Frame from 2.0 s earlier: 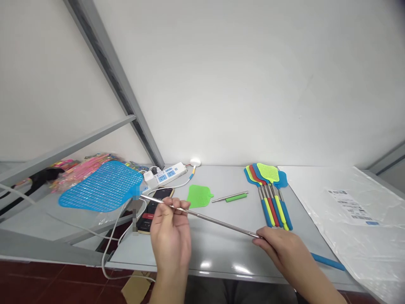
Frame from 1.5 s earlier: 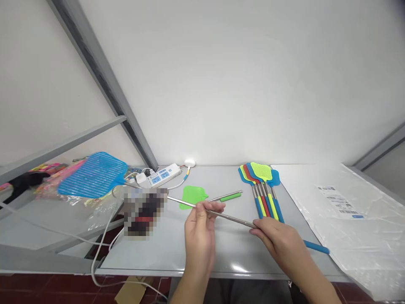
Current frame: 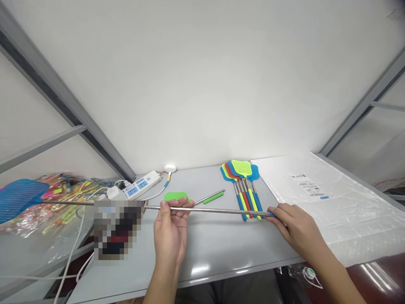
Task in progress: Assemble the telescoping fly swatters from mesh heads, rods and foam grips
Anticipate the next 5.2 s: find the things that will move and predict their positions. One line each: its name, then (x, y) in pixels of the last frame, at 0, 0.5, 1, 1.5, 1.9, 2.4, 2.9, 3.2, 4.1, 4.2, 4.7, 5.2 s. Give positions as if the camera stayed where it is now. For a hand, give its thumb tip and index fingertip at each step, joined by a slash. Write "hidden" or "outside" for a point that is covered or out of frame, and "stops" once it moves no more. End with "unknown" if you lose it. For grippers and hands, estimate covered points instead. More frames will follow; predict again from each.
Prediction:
blue telescoping fly swatter: (149, 207) (162, 207) (189, 219) (189, 219) (194, 217) (258, 177) (249, 177) stops
telescoping metal rod: (209, 198) (209, 198) (209, 198) (209, 198) (209, 198) (209, 198) (209, 198) (209, 198) (209, 198) (209, 198) (202, 204) (194, 205)
green foam grip: (213, 198) (213, 198) (213, 198) (213, 198) (213, 198) (213, 198) (213, 198) (213, 198) (213, 198) (213, 198) (209, 205) (204, 211)
left hand: (168, 202)/(181, 204) (163, 207)/(177, 198) (186, 215)/(198, 214) (156, 215)/(161, 206) (180, 211)/(186, 205) (215, 210)/(220, 206) (218, 212)/(223, 209) (217, 211)/(221, 208) (211, 208)/(215, 205) (208, 209)/(209, 200) (201, 228)/(207, 225) (198, 228)/(196, 212)
right hand: (267, 218)/(266, 213) (256, 221)/(255, 219) (250, 225)/(249, 220) (243, 229)/(241, 225) (218, 231)/(217, 231) (262, 192)/(261, 190) (255, 187)/(254, 186) (254, 189)/(253, 189) (254, 188)/(253, 189) (244, 190)/(243, 191) (211, 201)/(210, 202) (197, 212)/(201, 219)

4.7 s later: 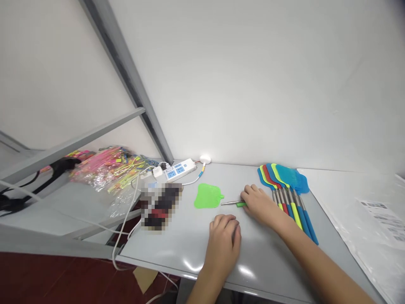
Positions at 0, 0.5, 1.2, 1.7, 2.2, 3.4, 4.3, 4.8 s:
telescoping metal rod: (235, 202) (228, 201) (264, 189) (255, 189) (244, 196) (235, 216) (232, 221) (225, 220)
green foam grip: (242, 204) (237, 211) (231, 223) (233, 221) (233, 224) hidden hidden (227, 228)
left hand: (236, 229)/(243, 227) (234, 228)/(232, 211) (233, 224)/(233, 235) (235, 226)/(235, 236) (235, 226)/(240, 228) (238, 228)/(243, 223) (239, 227)/(240, 224) (234, 224)/(235, 222)
right hand: (247, 202)/(244, 202) (232, 210)/(235, 218) (267, 178)/(258, 194) (254, 183)/(247, 197) (238, 193)/(237, 208) (225, 207)/(232, 224) (222, 212)/(224, 229) (210, 225)/(210, 211)

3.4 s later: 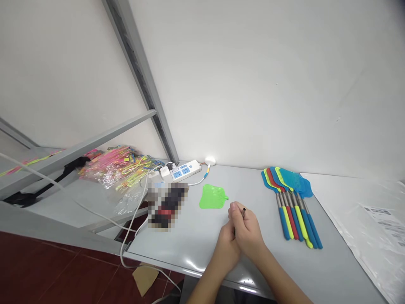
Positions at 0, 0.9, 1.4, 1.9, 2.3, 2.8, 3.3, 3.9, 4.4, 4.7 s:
green mesh swatter head: (213, 197) (213, 197) (213, 197) (210, 198) (231, 194) (284, 198) (293, 202) (290, 201) stops
telescoping metal rod: (243, 215) (240, 219) (232, 219) (223, 212) (217, 206) (253, 221) (255, 223) (254, 222) (254, 223) (254, 227)
green foam grip: hidden hidden (232, 228) (220, 226) (211, 224) (240, 231) (241, 231) (240, 231) (241, 232) (240, 237)
right hand: (233, 206)/(239, 223) (230, 211)/(231, 228) (219, 223)/(218, 210) (209, 209)/(213, 185) (231, 189)/(232, 189) (293, 205)/(288, 200) (300, 210)/(297, 208) (299, 208)/(294, 209) (297, 207)/(293, 209) (295, 207)/(290, 209)

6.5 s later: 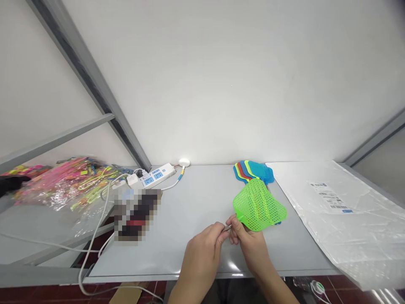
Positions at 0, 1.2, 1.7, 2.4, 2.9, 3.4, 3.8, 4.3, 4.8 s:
green mesh swatter head: (259, 206) outside hidden hidden outside hidden hidden hidden hidden
telescoping metal rod: (227, 228) outside outside outside outside outside outside outside outside
left hand: (223, 232)/(226, 241) outside outside outside outside/(170, 303) outside outside/(177, 303) outside outside
right hand: (234, 217)/(229, 223) outside outside/(317, 298) outside (338, 302)/(315, 283) (365, 286)/(344, 277) (304, 299)/(293, 291) outside outside/(284, 297)

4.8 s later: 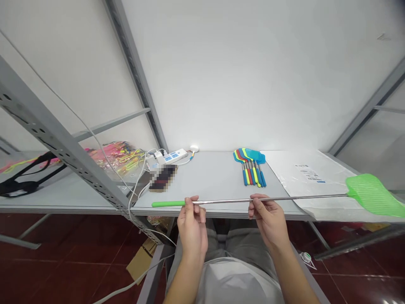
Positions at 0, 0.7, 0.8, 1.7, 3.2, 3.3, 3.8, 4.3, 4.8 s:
green mesh swatter head: (373, 195) (348, 210) (356, 212) (297, 190) (251, 135) (255, 132) (245, 147) (248, 147) (209, 158)
telescoping metal rod: (266, 199) (268, 210) (268, 209) (222, 196) (252, 158) (257, 154) (248, 157) (251, 158) (221, 162)
green foam grip: (168, 204) (196, 209) (192, 207) (150, 201) (254, 173) (259, 168) (252, 166) hidden hidden
bunch of multicolored fly swatters: (251, 166) (251, 166) (251, 166) (251, 166) (251, 166) (251, 166) (251, 166) (248, 165) (220, 169)
left hand: (187, 199)/(197, 199) (219, 206)/(226, 207) (212, 203)/(220, 203) (167, 195)/(176, 194) (249, 182)/(257, 187) (249, 177)/(253, 179) (232, 171)/(233, 172) (246, 175)/(244, 168) (226, 180)/(229, 178)
right hand: (254, 199)/(251, 197) (232, 211)/(230, 209) (239, 208)/(236, 205) (286, 189)/(281, 189) (249, 168)/(248, 166) (254, 162)/(257, 157) (251, 163)/(253, 161) (248, 163)/(258, 162) (224, 175)/(222, 163)

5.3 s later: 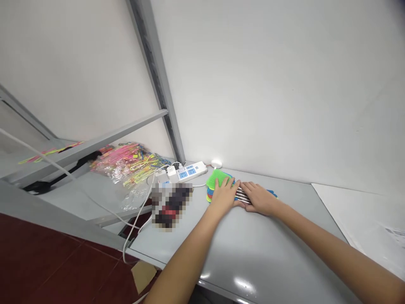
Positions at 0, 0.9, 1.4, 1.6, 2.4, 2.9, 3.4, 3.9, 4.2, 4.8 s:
green mesh swatter head: (218, 179) (221, 179) (221, 179) (221, 179) (221, 178) (229, 177) (230, 201) (237, 208) (240, 212) (234, 204)
telescoping metal rod: (242, 191) (244, 187) (244, 188) (244, 188) (245, 189) (249, 197) (254, 208) (265, 214) (263, 215) (261, 214)
green foam grip: hidden (264, 194) (264, 194) (264, 194) (257, 194) (266, 194) (283, 204) (306, 218) (304, 220) (301, 221)
left hand: (245, 201)/(241, 181) (267, 217)/(264, 213) (258, 208)/(260, 199) (254, 201)/(254, 192) (243, 191)/(247, 188) (253, 195)/(257, 190) (226, 182)/(227, 182) (234, 188)/(235, 186) (246, 201)/(247, 191) (222, 190)/(245, 184)
right hand: (242, 205)/(237, 187) (254, 224)/(248, 219) (265, 212)/(260, 208) (268, 208)/(265, 204) (254, 198)/(253, 190) (265, 195)/(263, 192) (266, 209)/(266, 207) (269, 213)/(266, 211) (267, 216)/(264, 217) (265, 214)/(263, 215)

